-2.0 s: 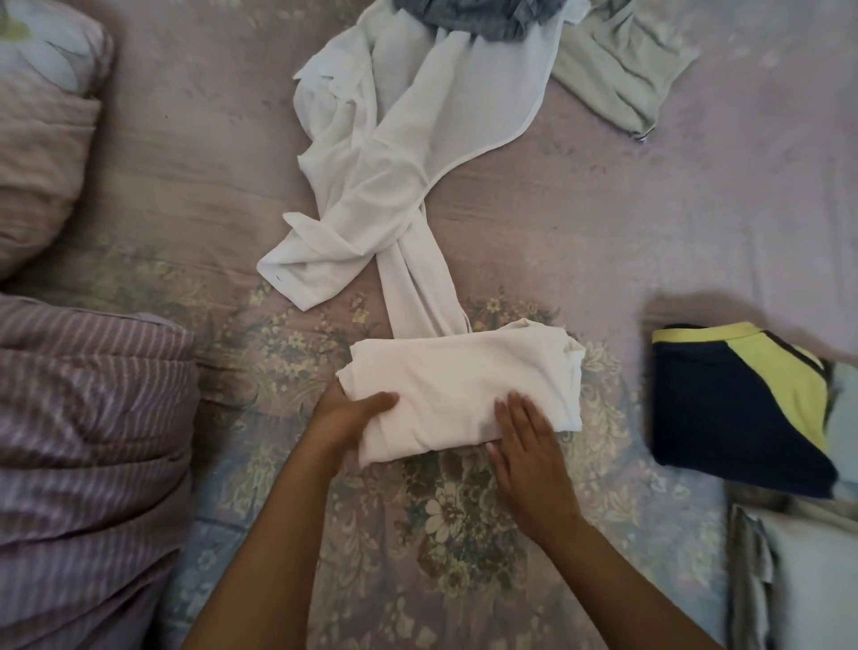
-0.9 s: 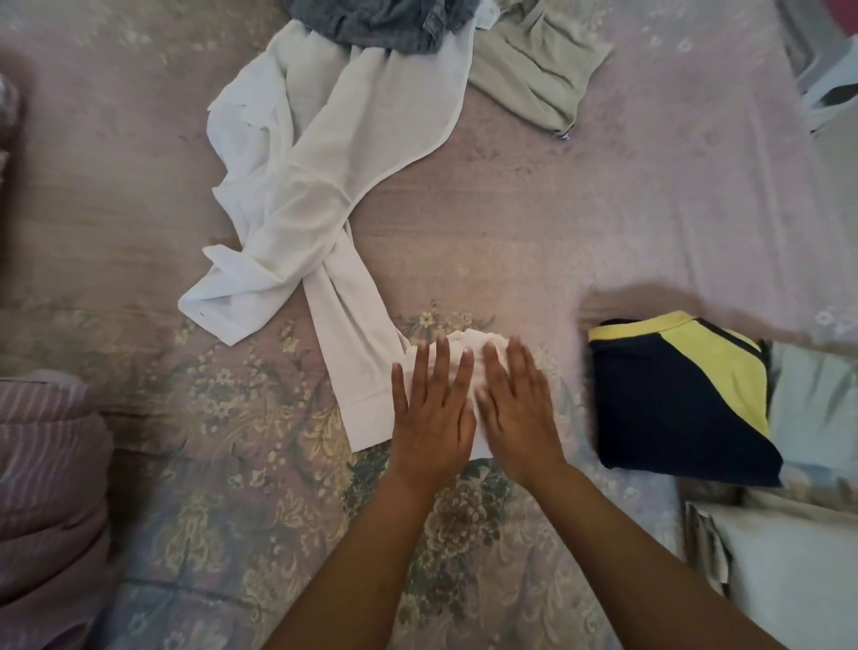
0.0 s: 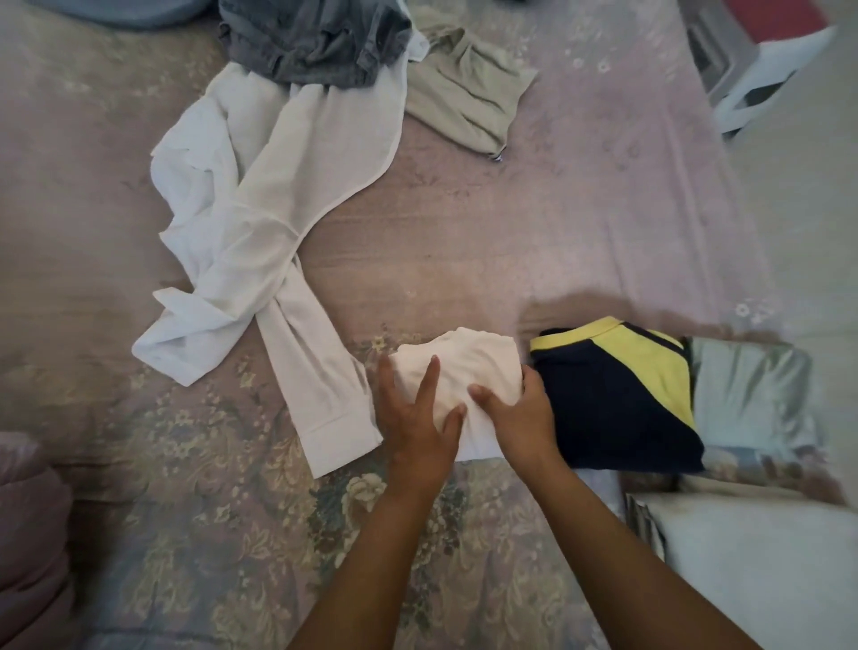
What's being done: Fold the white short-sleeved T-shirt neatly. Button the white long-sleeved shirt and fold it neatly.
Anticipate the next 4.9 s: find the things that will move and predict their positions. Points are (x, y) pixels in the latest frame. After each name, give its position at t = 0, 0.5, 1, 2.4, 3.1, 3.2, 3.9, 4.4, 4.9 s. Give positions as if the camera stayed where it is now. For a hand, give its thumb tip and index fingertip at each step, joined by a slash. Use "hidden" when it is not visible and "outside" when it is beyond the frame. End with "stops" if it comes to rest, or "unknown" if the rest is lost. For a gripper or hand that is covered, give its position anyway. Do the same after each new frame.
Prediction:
white folded T-shirt: (463, 389) (505, 384) (490, 383) (484, 387) stops
white long-sleeved button shirt: (268, 201) (268, 201) (268, 201) (261, 235) (264, 304) (254, 338) (299, 348) (301, 408) (326, 419)
left hand: (458, 405)/(430, 359) (510, 408)/(508, 367) (469, 393)/(460, 356) (267, 461)/(263, 418) outside/(301, 649) outside (258, 446)/(224, 400) (294, 632)/(297, 577) (288, 537)/(279, 524)
right hand: (472, 383)/(502, 359) (515, 413)/(530, 368) (510, 412)/(505, 364) (317, 431)/(318, 434) (352, 602)/(351, 621) (364, 576)/(361, 598) (292, 394)/(259, 358) (389, 580)/(357, 548) (377, 547)/(365, 506)

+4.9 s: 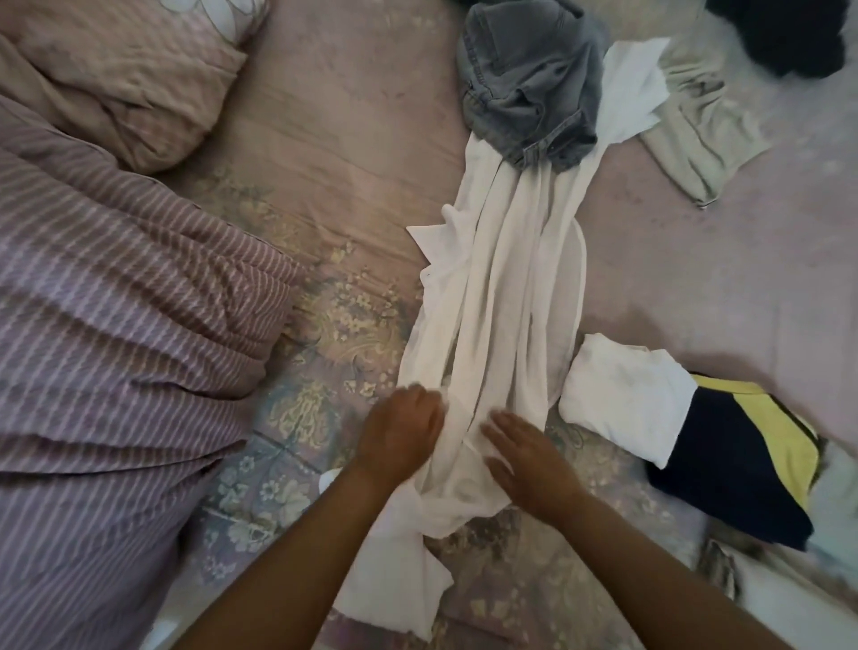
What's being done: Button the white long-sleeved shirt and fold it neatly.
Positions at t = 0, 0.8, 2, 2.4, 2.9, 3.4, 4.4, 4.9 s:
white long-sleeved button shirt: (489, 355) (497, 311) hidden hidden hidden hidden hidden hidden
left hand: (437, 430)/(432, 418) (428, 272)/(427, 266) unknown
right hand: (493, 475)/(491, 439) (497, 366)/(494, 329) unknown

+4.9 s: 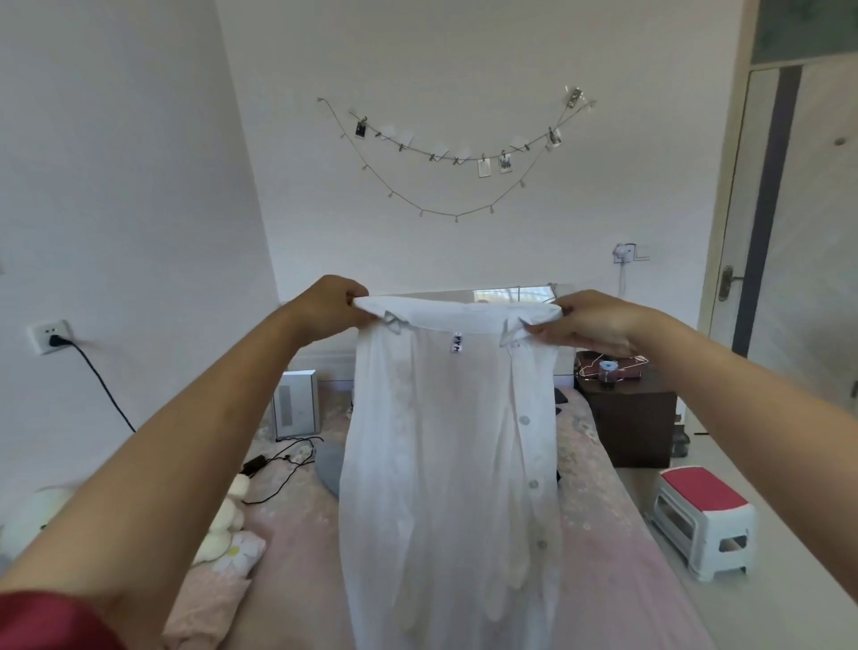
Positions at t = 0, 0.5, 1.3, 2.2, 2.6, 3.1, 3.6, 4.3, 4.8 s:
white long-sleeved button shirt: (453, 469) (446, 510) outside outside outside outside outside outside outside
left hand: (365, 322)/(373, 322) (348, 317)/(332, 324) (281, 546)/(296, 525) (364, 627)/(360, 630) (381, 621)/(376, 632) outside outside outside outside
right hand: (538, 338)/(543, 334) (523, 317)/(534, 331) (477, 545)/(487, 554) (445, 606)/(454, 625) (447, 615)/(459, 626) outside/(462, 643) outside outside outside

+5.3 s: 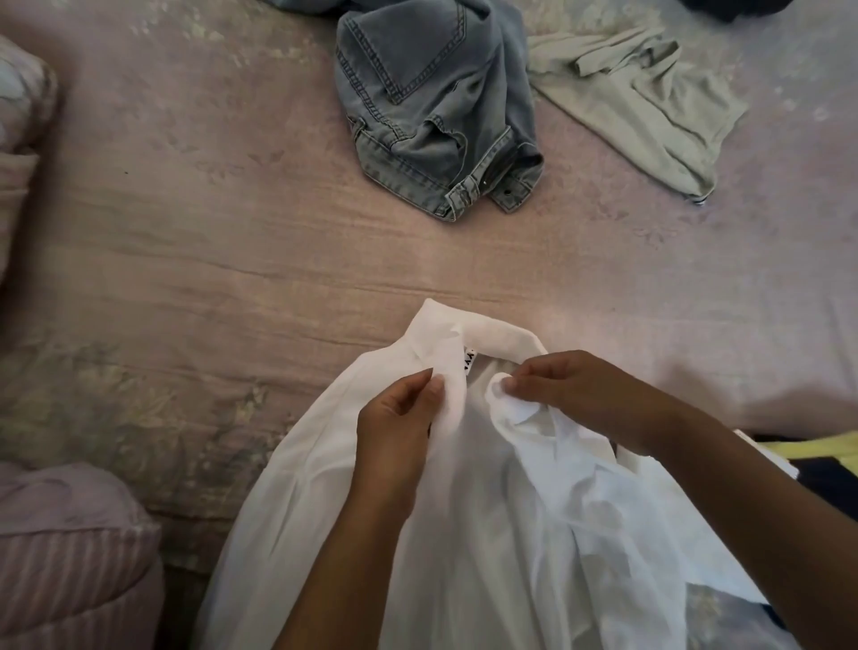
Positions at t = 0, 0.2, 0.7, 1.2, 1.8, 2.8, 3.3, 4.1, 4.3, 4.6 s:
white long-sleeved button shirt: (469, 516) (467, 521) (459, 539) (454, 505) (465, 514) (451, 595) (458, 596) (449, 592) stops
left hand: (432, 380)/(437, 369) (437, 380)/(439, 372) (458, 427)/(445, 392) (448, 431)/(439, 416) (462, 455)/(446, 443) (449, 525)/(462, 520) (463, 545)/(467, 533) (460, 531)/(466, 527) (462, 535)/(468, 529) (466, 542)/(473, 542)
right hand: (493, 383)/(515, 410) (484, 391)/(493, 409) (476, 415)/(471, 425) (461, 443)/(466, 454) (469, 458)/(485, 487) (465, 570)/(483, 599) (482, 559)/(487, 576) (475, 532)/(504, 582) (471, 539)/(495, 586) (473, 537)/(493, 581)

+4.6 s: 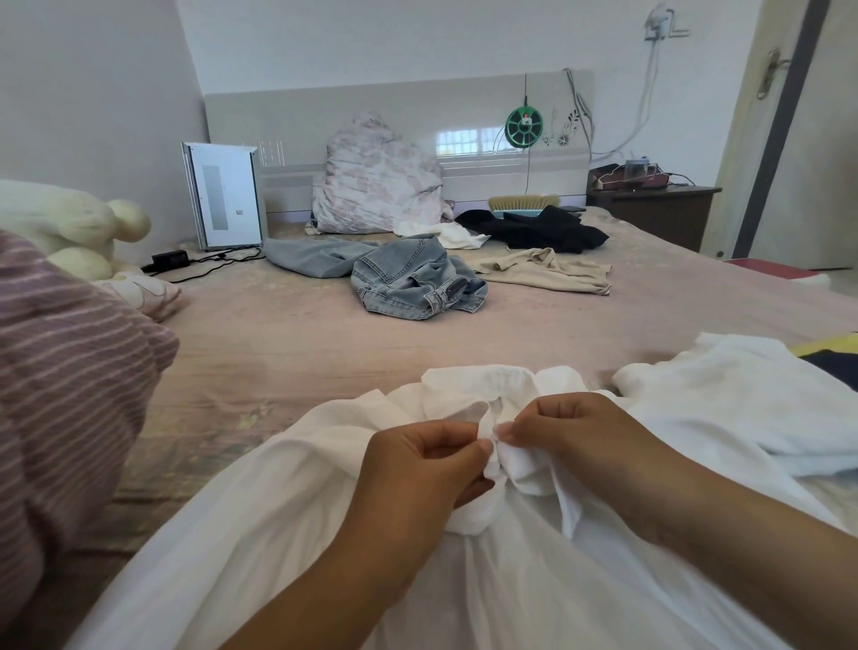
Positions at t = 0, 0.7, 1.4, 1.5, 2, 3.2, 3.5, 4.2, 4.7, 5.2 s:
white long-sleeved button shirt: (483, 563) (486, 559) (483, 559) (482, 559) (487, 562) (477, 563) (473, 555) (502, 505) (485, 523) outside
left hand: (481, 447)/(487, 442) (487, 466)/(474, 452) (478, 456)/(475, 448) (482, 455)/(479, 454) (462, 446)/(464, 460) (477, 457)/(473, 440) (460, 450)/(460, 433) (462, 442)/(443, 417) (440, 402)/(443, 412) (498, 618)/(496, 589)
right hand: (484, 426)/(516, 447) (482, 447)/(500, 468) (483, 429)/(498, 462) (482, 432)/(490, 465) (467, 420)/(495, 472) (485, 422)/(502, 456) (492, 393)/(515, 426) (520, 372)/(515, 365) (552, 445)/(567, 476) (574, 578)/(557, 581)

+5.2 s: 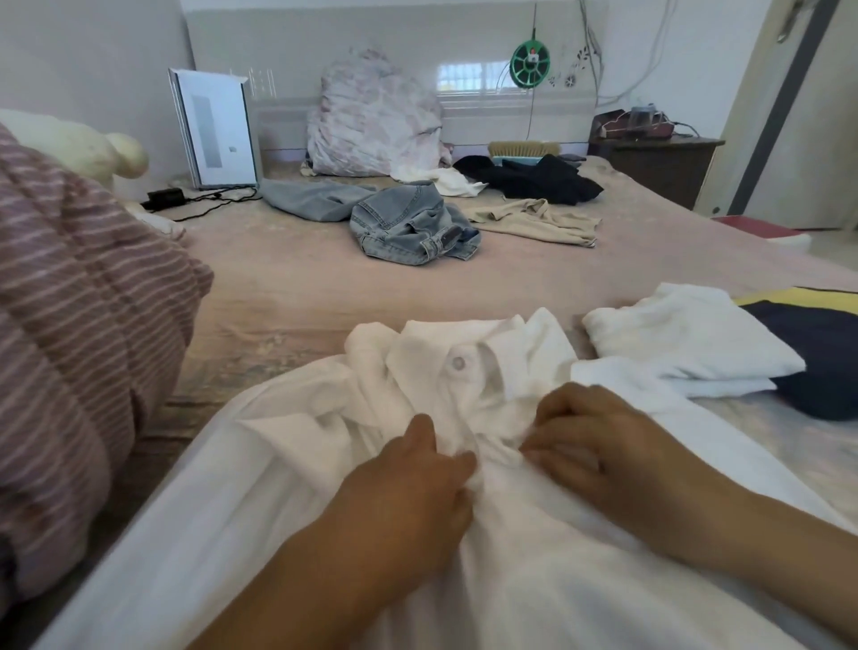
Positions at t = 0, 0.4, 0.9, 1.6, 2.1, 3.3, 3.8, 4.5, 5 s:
white long-sleeved button shirt: (489, 516) (469, 487) (472, 422) (465, 418) (478, 409) (478, 432) (472, 435) (460, 428) (455, 430)
left hand: (470, 483)/(470, 469) (444, 376)/(448, 349) (429, 305)/(408, 306) (434, 328)/(424, 336) (436, 333)/(423, 347) (413, 371)/(413, 376) (436, 411)/(436, 401) (435, 358)/(428, 380) (442, 362)/(451, 373)
right hand: (527, 458)/(515, 460) (481, 399)/(473, 359) (492, 311)/(515, 311) (498, 310)/(504, 302) (542, 306)/(537, 321) (519, 345)/(507, 357) (493, 356)/(508, 370) (474, 358)/(493, 370) (460, 359)/(491, 376)

